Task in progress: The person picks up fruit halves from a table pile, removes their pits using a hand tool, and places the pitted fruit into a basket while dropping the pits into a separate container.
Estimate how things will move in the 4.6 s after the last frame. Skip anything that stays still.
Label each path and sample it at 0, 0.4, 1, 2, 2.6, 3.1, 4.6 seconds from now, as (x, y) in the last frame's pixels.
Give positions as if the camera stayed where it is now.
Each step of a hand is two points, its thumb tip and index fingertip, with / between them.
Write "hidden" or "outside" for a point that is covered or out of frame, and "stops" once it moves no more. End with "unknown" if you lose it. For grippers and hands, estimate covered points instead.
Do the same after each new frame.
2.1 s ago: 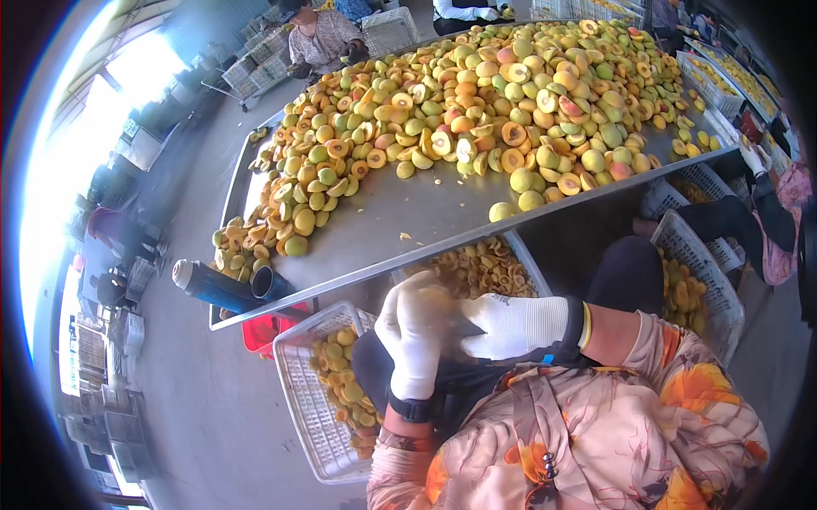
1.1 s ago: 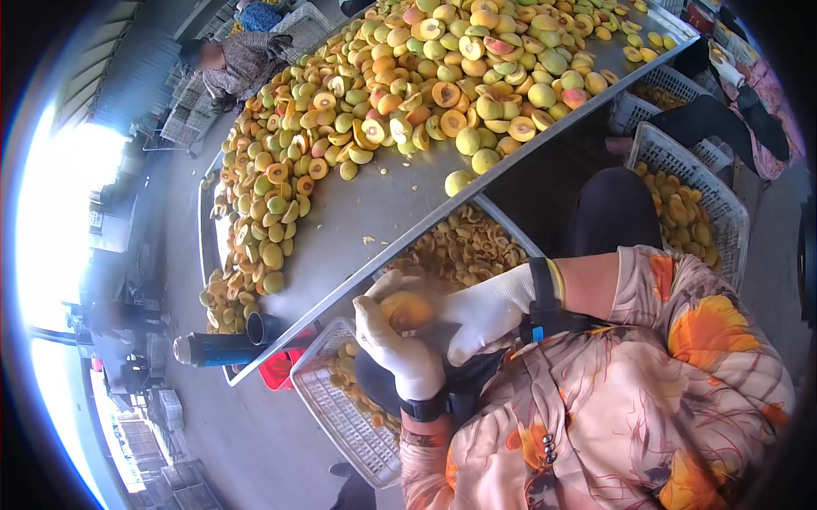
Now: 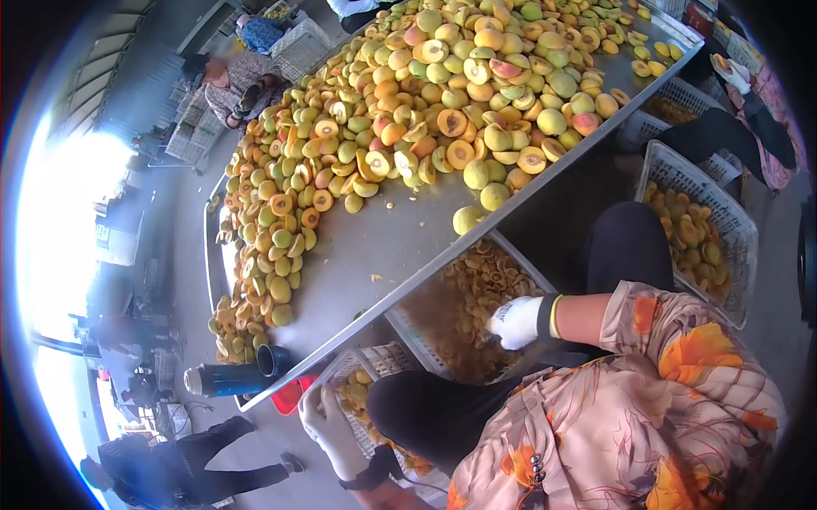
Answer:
metal pitting tool: (489, 334) (485, 328) (496, 315) (455, 298) (451, 395) (471, 364) (492, 342)
yellow-green peach half: (468, 221) (466, 209) (457, 211) (416, 287) (415, 384) hidden hidden
left hand: (332, 395)/(324, 390) (478, 213)/(453, 199) (457, 223)/(447, 199) (396, 299)/(404, 258) (384, 376)/(415, 352) (330, 430)/(337, 418) (412, 424)/(394, 421)
right hand: (510, 340)/(504, 334) (505, 331)/(497, 329) (515, 326)/(510, 316) (464, 317)/(466, 295) (455, 421)/(443, 406) (484, 379)/(483, 357) (494, 352)/(489, 333)

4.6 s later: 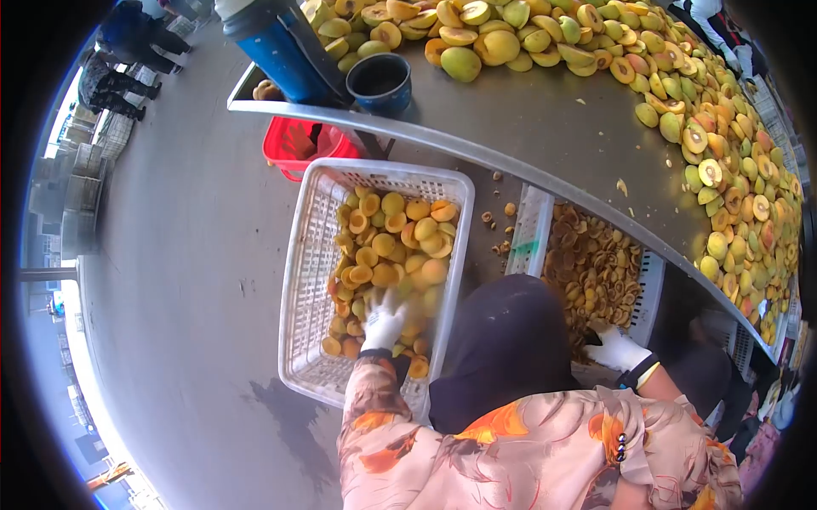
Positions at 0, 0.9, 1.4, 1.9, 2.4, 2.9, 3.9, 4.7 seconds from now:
metal pitting tool: (588, 337) (593, 327) (614, 330) (691, 376) (693, 418) (700, 398) (716, 415) (633, 342)
yellow-green peach half: (461, 62) (467, 65) (476, 87) (691, 333) (709, 368) (718, 353) (718, 365) hidden
left hand: (408, 312)/(387, 286) (490, 82)/(479, 42) (512, 119)/(494, 88) (732, 396)/(740, 312) (760, 412)/(749, 365) (768, 383)/(757, 351) (768, 390)/(755, 363) (530, 74)/(528, 30)
right hand: (586, 348)/(589, 325) (593, 342)/(590, 326) (614, 344)/(612, 328) (681, 388)/(701, 355) (681, 432)/(700, 405) (687, 427)/(690, 394) (694, 452)/(692, 446) (640, 361)/(630, 345)

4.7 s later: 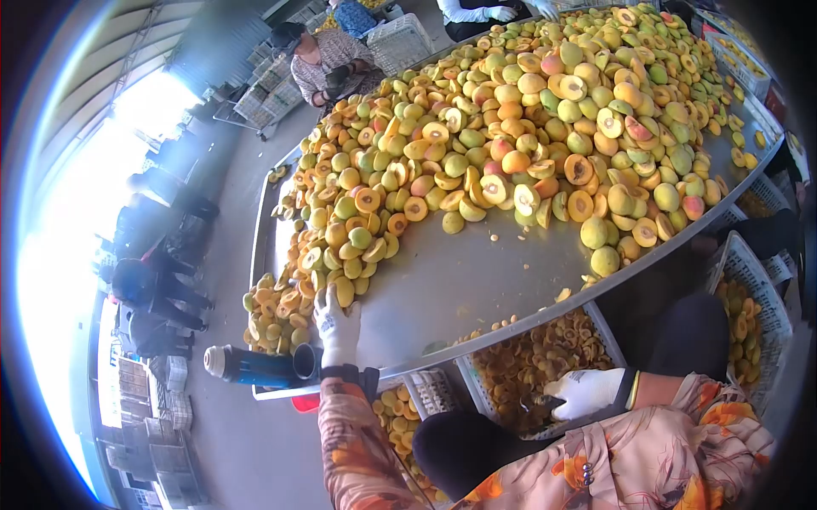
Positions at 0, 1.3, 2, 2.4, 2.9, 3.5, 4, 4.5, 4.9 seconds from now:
metal pitting tool: (546, 402) (549, 454) (536, 460) (550, 458) (554, 449) (561, 462) (545, 449) (553, 380) (542, 388)
yellow peach half: (342, 292) (508, 425) (501, 428) (508, 423) (514, 422) (538, 434) (438, 430) hidden hidden
left hand: (356, 307)/(331, 285) (491, 470)/(506, 411) (486, 456)/(497, 429) (495, 447)/(512, 420) (506, 444)/(516, 419) (528, 453)/(556, 420) (432, 423)/(436, 407) (337, 337)/(316, 321) (350, 343)/(329, 335)
right hand: (558, 413)/(554, 401) (546, 466)/(537, 449) (536, 473)/(526, 458) (544, 472)/(537, 452) (554, 462)/(545, 439) (567, 496)/(564, 489) (569, 480)/(570, 471) (560, 390)/(560, 380) (548, 395)/(544, 382)

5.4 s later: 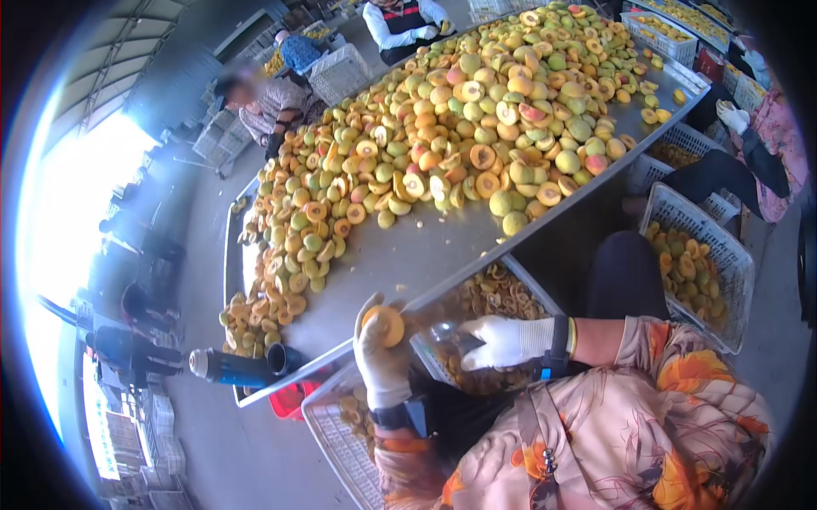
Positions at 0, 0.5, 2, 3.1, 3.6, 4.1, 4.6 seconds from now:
metal pitting tool: (460, 338) (484, 379) (487, 345) (473, 323) (473, 330) (485, 332) (487, 326)
orange peach half: (383, 326) (454, 359) hidden hidden hidden hidden hidden
peach half with pit: hidden hidden hidden (397, 237) (433, 246) stops
large green peach half: hidden hidden hidden (384, 250) (415, 266) stops
left hand: (372, 314)/(381, 298) (419, 360)/(425, 330) (300, 342)/(283, 335) (290, 222)/(285, 220) (346, 242)/(339, 230) (355, 201)/(334, 217) (377, 211)/(361, 205)
right hand: (466, 366)/(458, 344) (482, 389)/(465, 356) (494, 353)/(495, 344) (475, 334)/(462, 320) (475, 335)/(481, 331) (491, 336)/(492, 333) (491, 331)/(494, 326)

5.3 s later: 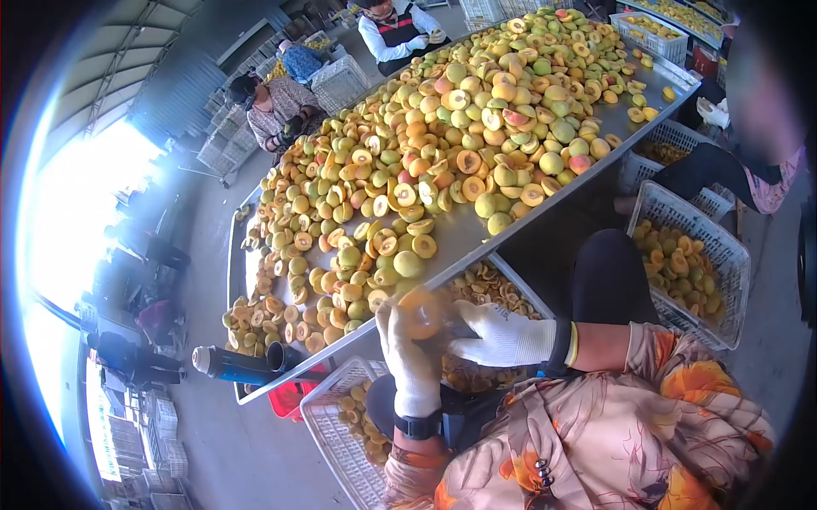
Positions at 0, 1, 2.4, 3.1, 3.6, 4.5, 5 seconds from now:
metal pitting tool: (456, 329) (454, 342) (480, 346) (445, 327) (457, 358) (449, 361) (463, 341)
yellow peach half: hidden hidden (337, 330) (402, 305) (425, 332) (419, 335) (436, 318)
left hand: (393, 307)/(404, 293) (396, 298)/(421, 290) (351, 328)/(332, 320) (388, 294)/(391, 282) (398, 325)/(413, 307) (391, 329)/(405, 309) (423, 308)/(430, 292)
right hand: (455, 344)/(448, 319) (452, 358)/(433, 339) (498, 353)/(490, 345) (442, 339)/(438, 321) (450, 370)/(436, 352) (449, 372)/(435, 356) (475, 362)/(471, 360)

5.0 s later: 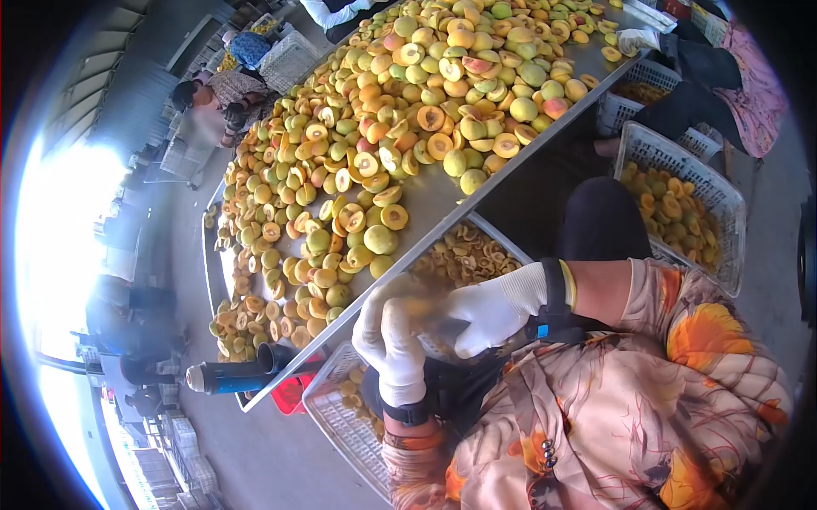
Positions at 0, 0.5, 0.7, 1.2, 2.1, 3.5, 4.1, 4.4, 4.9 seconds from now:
metal pitting tool: (447, 328) (442, 320) (479, 313) (476, 307) (469, 296) (472, 321) (466, 324) (464, 329) (476, 333)
yellow peach half: (411, 310) (401, 287) hidden hidden hidden hidden hidden hidden hidden
left hand: (393, 303)/(400, 279) (351, 279)/(384, 256) (327, 342)/(336, 341) (377, 252)/(365, 228) (435, 286)/(404, 257) (402, 283)/(433, 272) (405, 287)/(434, 280) (406, 298)/(432, 285) (327, 368)/(329, 365)
right hand: (463, 349)/(459, 347) (483, 354)/(479, 350) (499, 324)/(488, 316) (488, 319)/(481, 310) (484, 310)/(479, 298) (486, 351)/(482, 349) (485, 353)/(478, 348) (487, 360)/(482, 354) (498, 342)/(493, 335)

